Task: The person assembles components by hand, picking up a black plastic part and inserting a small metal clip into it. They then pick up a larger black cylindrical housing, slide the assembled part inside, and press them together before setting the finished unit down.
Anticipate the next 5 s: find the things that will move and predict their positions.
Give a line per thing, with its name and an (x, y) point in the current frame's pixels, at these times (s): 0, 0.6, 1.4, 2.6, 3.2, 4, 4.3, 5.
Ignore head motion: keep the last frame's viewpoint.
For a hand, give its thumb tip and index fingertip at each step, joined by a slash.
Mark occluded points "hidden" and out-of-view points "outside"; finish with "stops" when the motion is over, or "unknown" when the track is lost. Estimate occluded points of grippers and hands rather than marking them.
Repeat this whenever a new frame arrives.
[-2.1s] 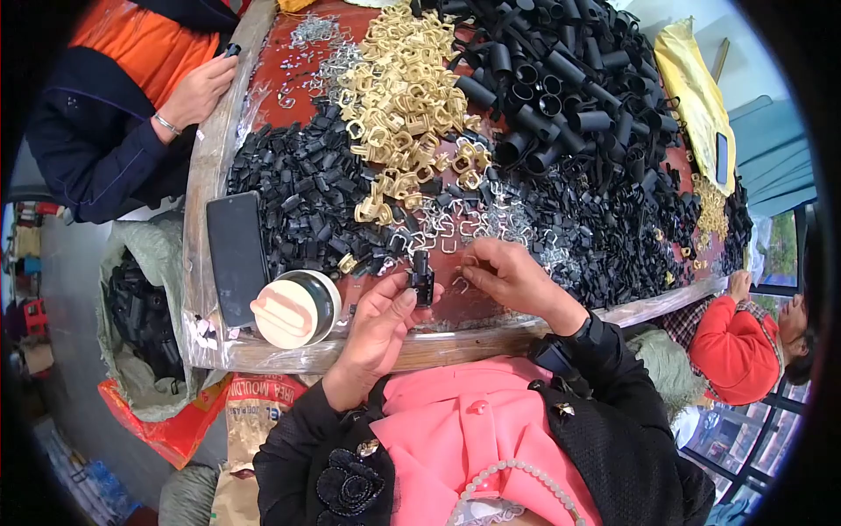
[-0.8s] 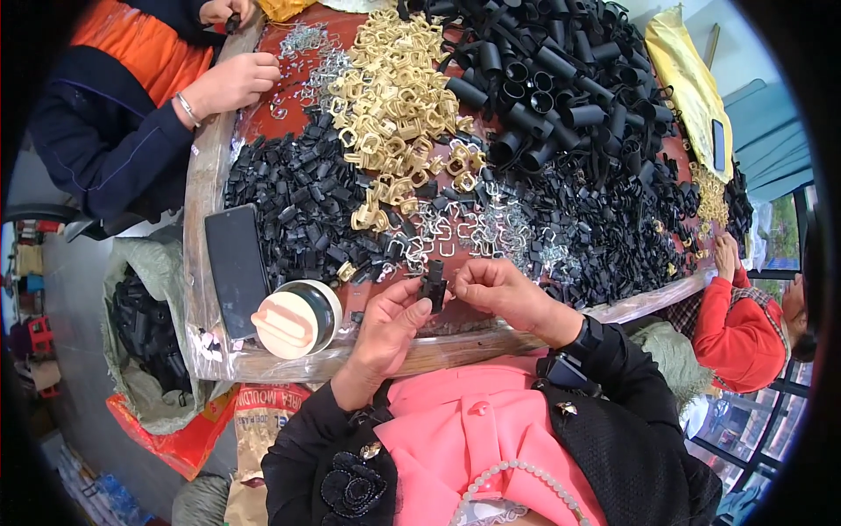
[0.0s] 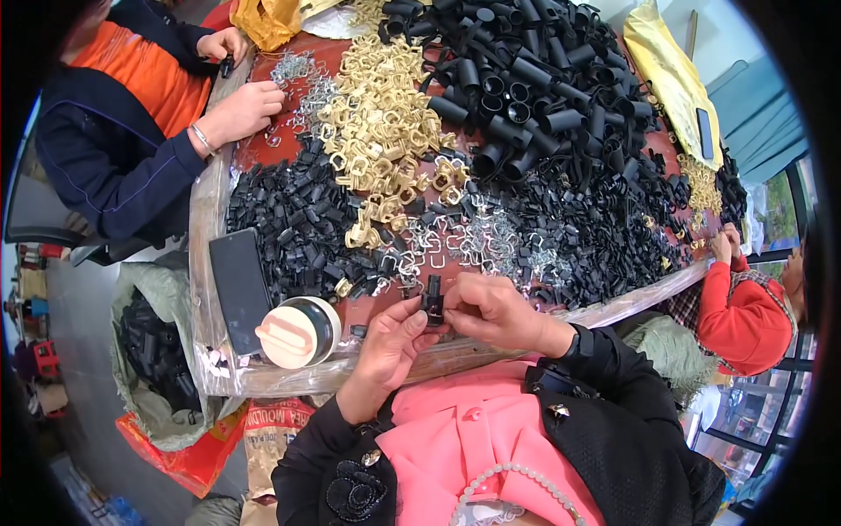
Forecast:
black plastic inner part: (432, 301) (439, 299) (417, 299) (437, 297) (429, 305) (404, 357) (401, 353) (439, 297)
gold plastic collar: hidden hidden (421, 232) (446, 309) (428, 323) (396, 374) (395, 368) (440, 311)
small black plastic button: hidden hidden hidden hidden hidden (417, 300) (411, 303) (450, 306)
left hand: (420, 315)/(431, 298) (427, 317)/(438, 303) (411, 319)/(420, 299) (427, 317)/(434, 299) (422, 325)/(432, 312) (391, 376)/(401, 359) (390, 374)/(401, 355) (434, 317)/(439, 297)
right hand: (451, 314)/(456, 308) (451, 321)/(458, 316) (422, 230)/(423, 231) (457, 304)/(456, 309) (448, 306)/(450, 309) (442, 316)/(433, 306) (434, 304)/(419, 296) (460, 312)/(449, 296)

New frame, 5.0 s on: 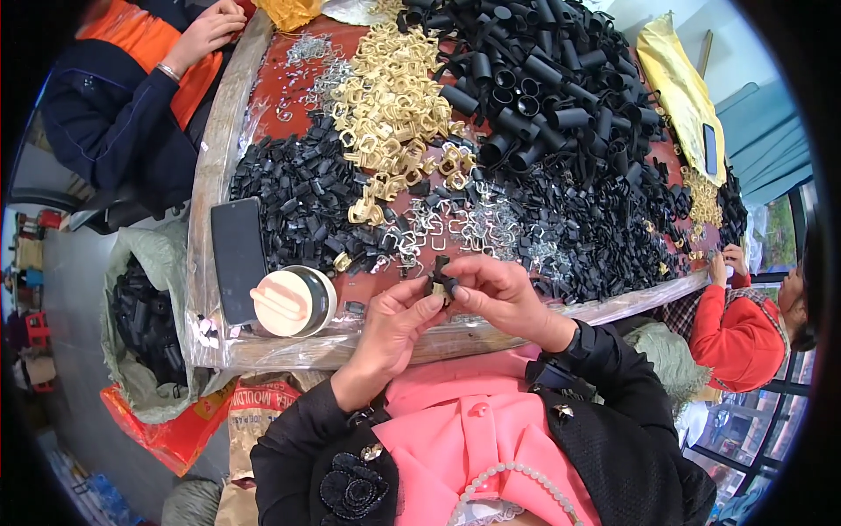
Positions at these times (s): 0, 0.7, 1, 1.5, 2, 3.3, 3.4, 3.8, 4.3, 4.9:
black plastic inner part: (439, 276) (471, 289) (474, 293) (467, 292) (460, 291) (472, 308) (472, 308) (466, 299) (467, 291) hidden
gold plastic collar: (439, 292) (461, 300) (464, 303) (458, 302) (448, 295) (470, 307) (470, 307) (464, 295) hidden hidden
black cylindrical housing: hidden (639, 174) (639, 174) (626, 165) (686, 177) (500, 309) (499, 311) (489, 304) (492, 304) (506, 304)
left hand: (432, 296)/(438, 278) (459, 299)/(470, 294) (464, 304)/(470, 298) (458, 301)/(463, 290) (449, 296)/(455, 283) (474, 310)/(478, 299) (473, 309)/(477, 299) (469, 307)/(465, 274) (472, 312)/(454, 253) (474, 317)/(469, 273)
right hand: (459, 292)/(449, 275) (499, 297)/(507, 282) (641, 174)/(644, 174) (612, 172)/(622, 175) (702, 182)/(689, 176) (501, 328)/(490, 290) (498, 329)/(489, 293) (484, 320)/(481, 283) (485, 336)/(475, 259) (502, 303)/(470, 283)

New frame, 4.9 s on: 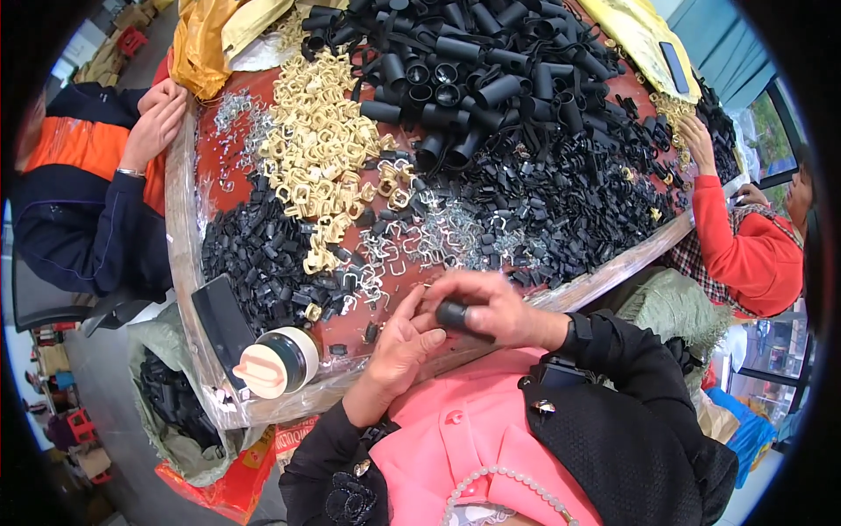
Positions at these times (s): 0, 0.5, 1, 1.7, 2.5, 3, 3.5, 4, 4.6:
black plastic inner part: hidden hidden hidden (450, 337) (412, 328) (432, 327) (424, 322) (416, 308) (424, 315)
left hand: (443, 335)/(435, 285) (374, 335)/(356, 303) (412, 319)/(396, 284) (443, 330)/(460, 317) (402, 339)/(418, 313) (413, 339)/(427, 312) (402, 337)/(422, 310) (404, 321)/(414, 301) (422, 330)/(431, 312)
right hand: (460, 320)/(431, 301) (700, 308)/(698, 309) (622, 197)/(627, 187) (465, 312)/(441, 299) (454, 277)/(452, 274) (434, 320)/(434, 322) (430, 320)/(428, 324) (429, 317)/(430, 309) (435, 327)/(438, 323)

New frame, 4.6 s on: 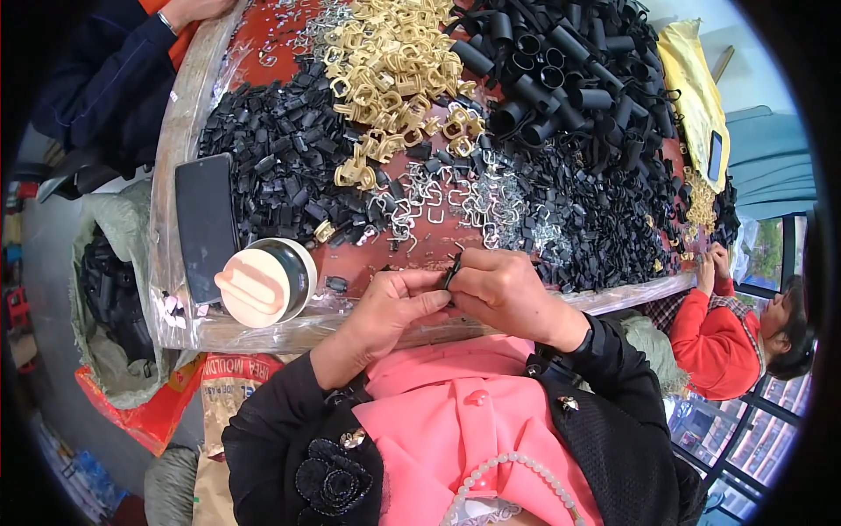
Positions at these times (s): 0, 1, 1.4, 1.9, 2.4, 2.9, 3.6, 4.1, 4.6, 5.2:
black plastic inner part: (451, 277) (435, 280) (426, 282) (423, 265) (424, 254) (421, 240) (425, 246) (421, 247) (417, 249) (433, 255)
left hand: (445, 293)/(455, 277) (416, 294)/(433, 279) (409, 297)/(424, 279) (408, 282)/(420, 262) (408, 271)/(421, 255) (408, 261)/(420, 245) (415, 267)/(427, 247) (407, 266)/(421, 245) (406, 266)/(418, 246) (417, 273)/(432, 256)
right hand: (460, 294)/(466, 291) (458, 244)/(456, 228) (443, 228)/(443, 217) (437, 205)/(442, 199) (432, 202)/(434, 192) (443, 219)/(439, 208) (451, 246)/(451, 252) (452, 251)/(453, 257) (461, 255)/(461, 258) (452, 276)/(454, 268)

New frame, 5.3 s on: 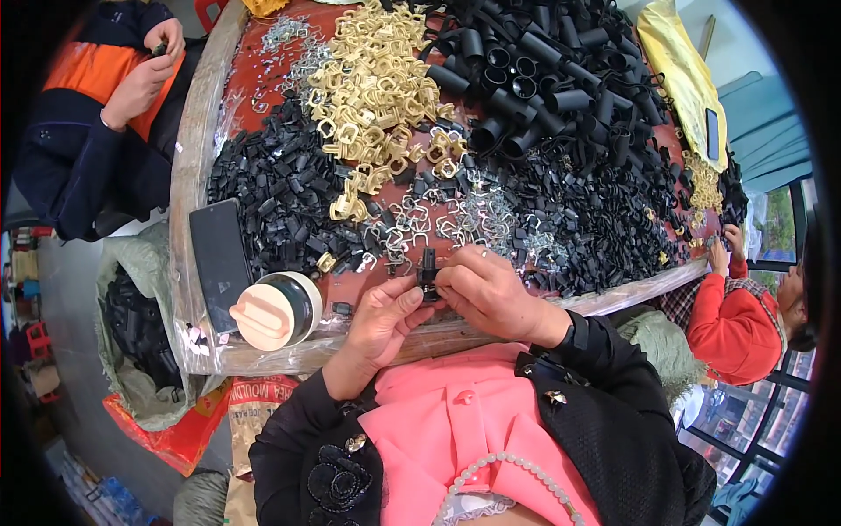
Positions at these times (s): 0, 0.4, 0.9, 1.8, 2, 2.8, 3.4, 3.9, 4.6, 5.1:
black plastic inner part: (428, 275) (431, 274) (420, 279) (403, 277) (426, 284) (415, 275) (434, 311) (433, 310) (430, 283) (411, 266)
gold plastic collar: hidden hidden hidden (435, 277) (441, 289) (444, 272) (441, 311) (437, 309) (427, 293) (412, 276)
left hand: (415, 292)/(429, 276) (418, 291)/(431, 276) (411, 296)/(421, 279) (396, 297)/(405, 275) (410, 302)/(422, 282) (404, 290)/(418, 271) (424, 300)/(435, 299) (425, 298)/(437, 303) (416, 295)/(430, 288) (403, 281)/(414, 269)
right hand: (446, 292)/(446, 284) (449, 296)/(450, 290) (440, 296)/(444, 288) (434, 282)/(436, 261) (443, 307)/(440, 283) (454, 291)/(442, 258) (459, 310)/(433, 284) (456, 310)/(429, 287) (437, 202)/(426, 192) (453, 244)/(442, 250)

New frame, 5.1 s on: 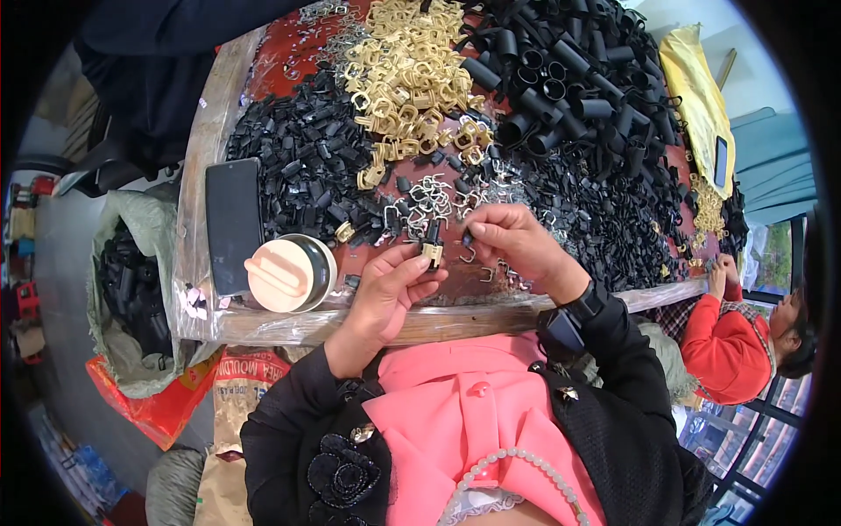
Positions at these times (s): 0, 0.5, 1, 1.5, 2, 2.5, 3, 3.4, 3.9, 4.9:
black plastic inner part: (431, 245) (449, 254) (459, 259) (469, 264) (461, 264) (444, 258) (456, 268) (454, 278) (451, 285) (434, 265)
gold plastic collar: (431, 255) (448, 267) (456, 270) (458, 274) (450, 268) (436, 266) (443, 271) (447, 279) (451, 287) (432, 265)
small black plastic button: (468, 237) (464, 278) (468, 263) hidden hidden hidden hidden hidden hidden hidden
black cylindrical housing: hidden hidden hidden hidden (547, 135) (555, 146) (516, 244) (497, 269) (490, 282) (467, 277)
left hand: (421, 258)/(433, 249) (438, 270)/(448, 257) (450, 276)/(456, 259) (457, 282)/(468, 275) (446, 272)/(459, 271) (436, 268)/(441, 253) (443, 273)/(450, 259) (452, 283)/(456, 268) (455, 293)/(458, 280) (446, 285)/(423, 232)
right hand: (475, 228)/(463, 233) (472, 272)/(467, 271) (474, 276)/(474, 257) (469, 289)/(468, 259) (554, 143)/(548, 124) (560, 158)/(563, 132) (536, 255)/(531, 216) (507, 278)/(507, 254) (496, 298)/(485, 266) (485, 313)/(470, 245)

